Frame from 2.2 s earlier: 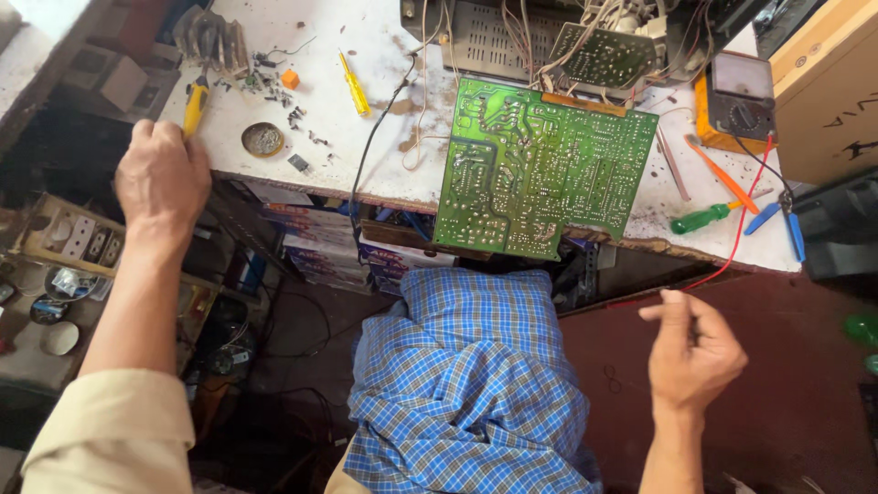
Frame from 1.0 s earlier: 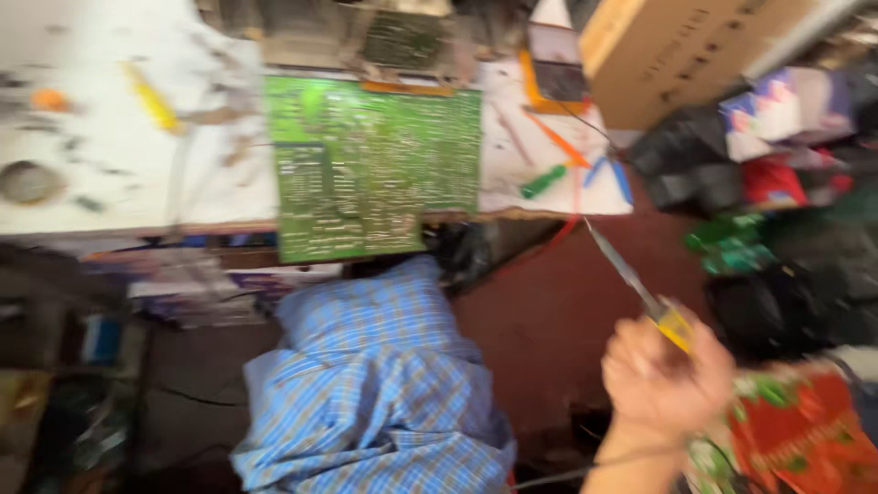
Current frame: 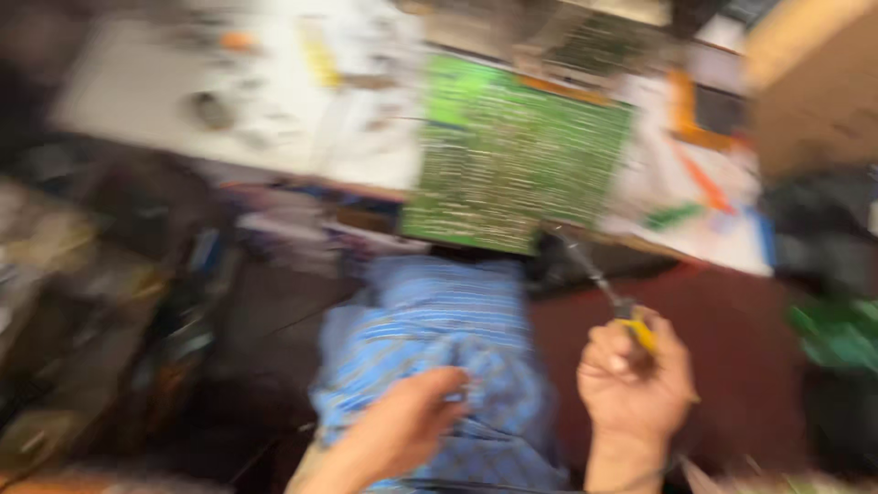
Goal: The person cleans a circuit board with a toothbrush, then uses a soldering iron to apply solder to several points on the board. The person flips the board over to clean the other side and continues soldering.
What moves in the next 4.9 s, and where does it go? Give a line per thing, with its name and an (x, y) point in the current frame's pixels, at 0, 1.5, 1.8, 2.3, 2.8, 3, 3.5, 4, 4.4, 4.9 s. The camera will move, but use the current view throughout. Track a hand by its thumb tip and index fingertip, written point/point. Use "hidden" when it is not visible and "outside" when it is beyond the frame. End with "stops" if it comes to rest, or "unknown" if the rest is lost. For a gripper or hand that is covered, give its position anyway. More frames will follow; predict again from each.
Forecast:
yellow soldering iron: (634, 327) (539, 283) (512, 280) (512, 279) (513, 278) (513, 277) (532, 278) (619, 361) (482, 332) (142, 121)
left hand: (452, 412)/(462, 386) (385, 289)/(387, 269) (400, 214)/(400, 189) (402, 209)/(406, 198) (406, 184)/(405, 171) (407, 160)/(409, 148) (362, 245)/(362, 236) (376, 230)/(373, 186) (389, 252)/(397, 242) (166, 139)/(152, 120)
right hand: (668, 324)/(643, 320) (561, 278)/(550, 287) (531, 282)/(526, 290) (534, 278)/(529, 291) (534, 276)/(528, 288) (532, 276)/(528, 290) (555, 281)/(547, 285) (644, 367)/(632, 381) (477, 348)/(492, 330) (321, 337)/(329, 302)

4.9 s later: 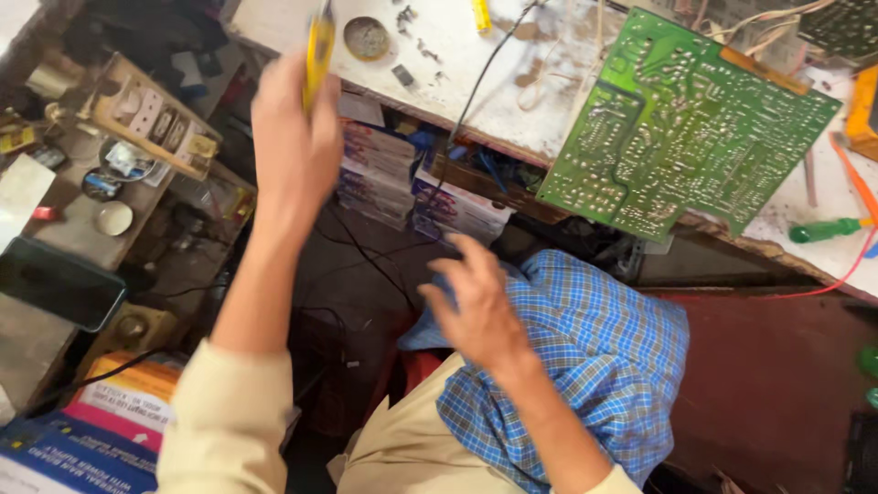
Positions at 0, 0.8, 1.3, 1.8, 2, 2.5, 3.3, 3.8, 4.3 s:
wooden tool drawer: (487, 185) (472, 190) (493, 222) (485, 223) (490, 226) (482, 232) (478, 231) (488, 225) (487, 226)
red and black handled pliers: hidden hidden (534, 230) (522, 229) (542, 238) (556, 240) (528, 230) (538, 230) (538, 230)
dark blue handled pliers: hidden (480, 235) (480, 235) (480, 235) (480, 235) (480, 235) (480, 235) (467, 256) (468, 256)
left hand: (337, 64)/(327, 42) (478, 216)/(468, 213) (470, 233)/(482, 235) (469, 244)/(482, 243) (468, 250)/(480, 246) (460, 259)/(477, 254) (460, 266)/(480, 259) stops
right hand: (424, 288)/(437, 255) (477, 208)/(506, 186) (504, 286)/(504, 269) (521, 251)/(544, 206) (541, 260)/(569, 228) (537, 227)/(571, 217) (510, 239)/(546, 212) (476, 278)/(463, 274) (484, 276)/(480, 278)

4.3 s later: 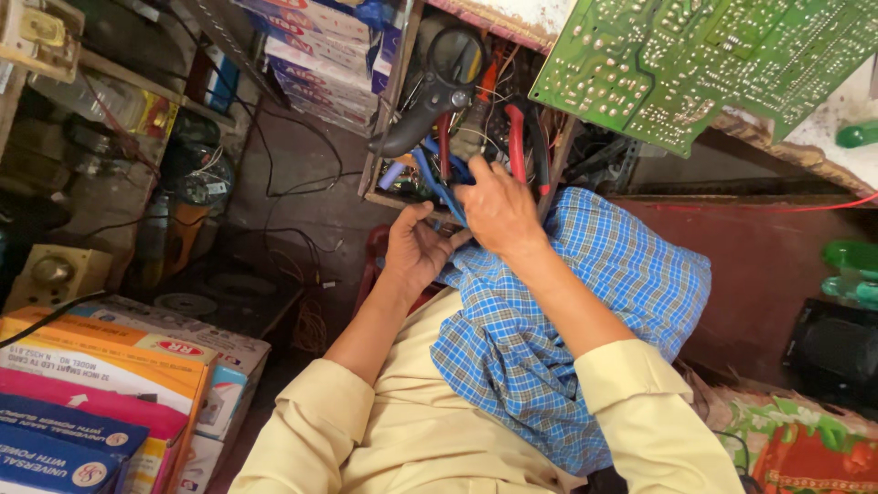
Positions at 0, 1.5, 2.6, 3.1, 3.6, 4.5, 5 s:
wooden tool drawer: (464, 130) (463, 132) hidden (454, 52) stops
dark blue handled pliers: (439, 174) (463, 141) hidden hidden hidden hidden hidden
small solder wire spool: hidden (450, 190) (547, 217) (522, 238) (514, 250) (488, 226) (457, 194)
light blue handled wire cutter: hidden hidden outside outside outside outside (609, 297)
left hand: (434, 185)/(449, 169) (439, 184)/(455, 160) (520, 227)/(531, 199) (512, 234)/(523, 216) (526, 272)/(524, 236) (516, 244)/(506, 232) (478, 209)/(467, 182)
right hand: (462, 192)/(457, 194) (462, 198)/(459, 187) (546, 239)/(573, 217) (567, 258)/(575, 217) (561, 268)/(560, 265) (856, 158)/(852, 175) (620, 245)/(604, 268)

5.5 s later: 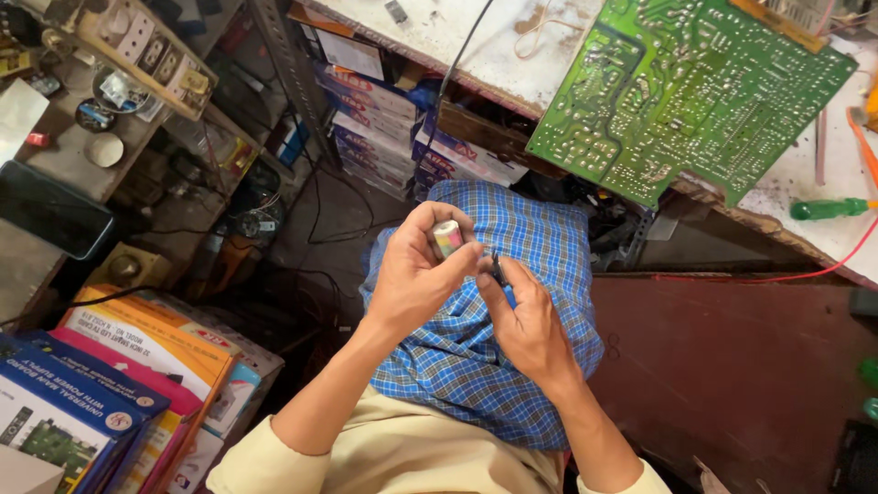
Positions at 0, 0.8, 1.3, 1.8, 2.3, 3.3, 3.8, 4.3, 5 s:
yellow soldering iron: outside outside outside outside outside outside outside (499, 20) outside
small solder wire spool: (449, 240) (424, 244) (297, 238) (319, 248) (325, 233) (292, 224) outside outside outside
light blue handled wire cutter: (499, 277) (476, 273) (369, 235) hidden hidden hidden hidden hidden hidden
left hand: (477, 244)/(470, 225) (453, 246)/(442, 233) (326, 229)/(311, 226) (334, 255)/(326, 235) (325, 229)/(336, 211) (316, 242)/(288, 189) (331, 29)/outside outside outside
right hand: (482, 278)/(481, 266) (455, 260)/(461, 266) (353, 238)/(370, 235) (482, 148)/(489, 112) (521, 98)/(530, 64) outside outside (513, 5)/(518, 21) outside/(455, 6)

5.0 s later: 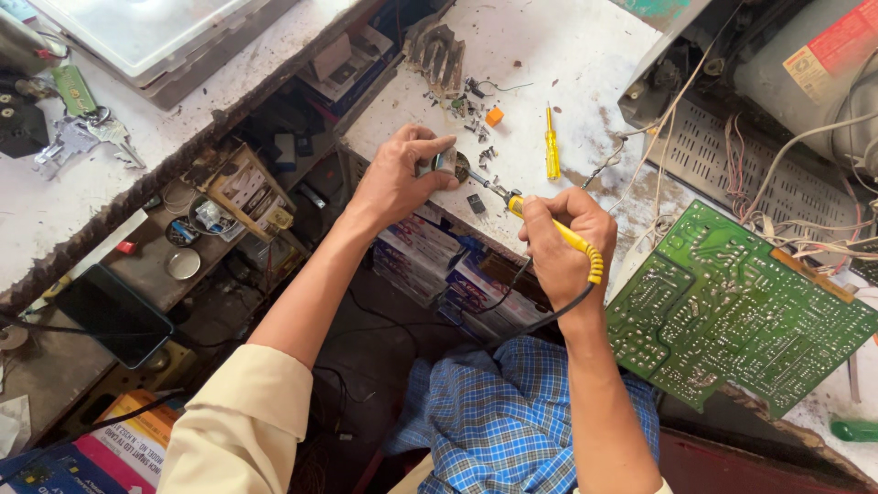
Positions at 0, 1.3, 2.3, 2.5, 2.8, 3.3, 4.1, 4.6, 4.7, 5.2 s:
yellow soldering iron: (520, 206) outside outside outside outside (741, 412) (729, 396) (728, 392) (727, 393) (721, 395)
small solder wire spool: (444, 161) (581, 317) (618, 309) (629, 316) (639, 316) stops
left hand: (457, 186)/(454, 139) (578, 346)/(587, 297) (631, 329)/(609, 284) (643, 334)/(614, 297) (650, 336)/(619, 303) (649, 335)/(622, 302) (648, 334)/(624, 301) (649, 334)/(626, 301) (649, 335)/(626, 300) (644, 337)/(630, 292)
right hand: (531, 197)/(532, 219) outside outside outside outside (766, 421)/(760, 429) (752, 400)/(745, 414) (752, 396)/(747, 415) (749, 396)/(745, 415) (739, 400)/(739, 394)

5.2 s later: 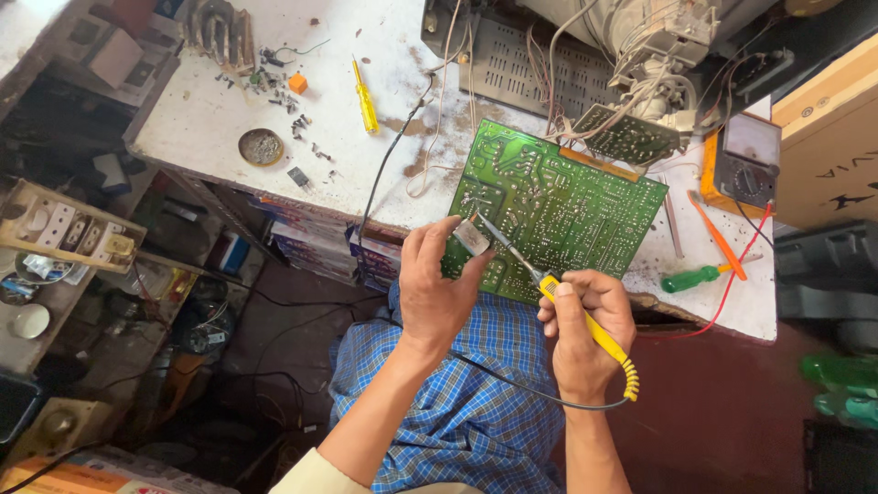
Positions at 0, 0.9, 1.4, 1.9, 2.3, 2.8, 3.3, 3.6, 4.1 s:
yellow soldering iron: (550, 287) (543, 295) (539, 295) (540, 298) (539, 298) stops
right hand: (565, 286)/(567, 281) (554, 300)/(554, 297) (549, 302)/(548, 301) (552, 305)/(550, 304) (551, 304)/(548, 304) (550, 306)/(548, 305) (551, 306)/(547, 307) stops

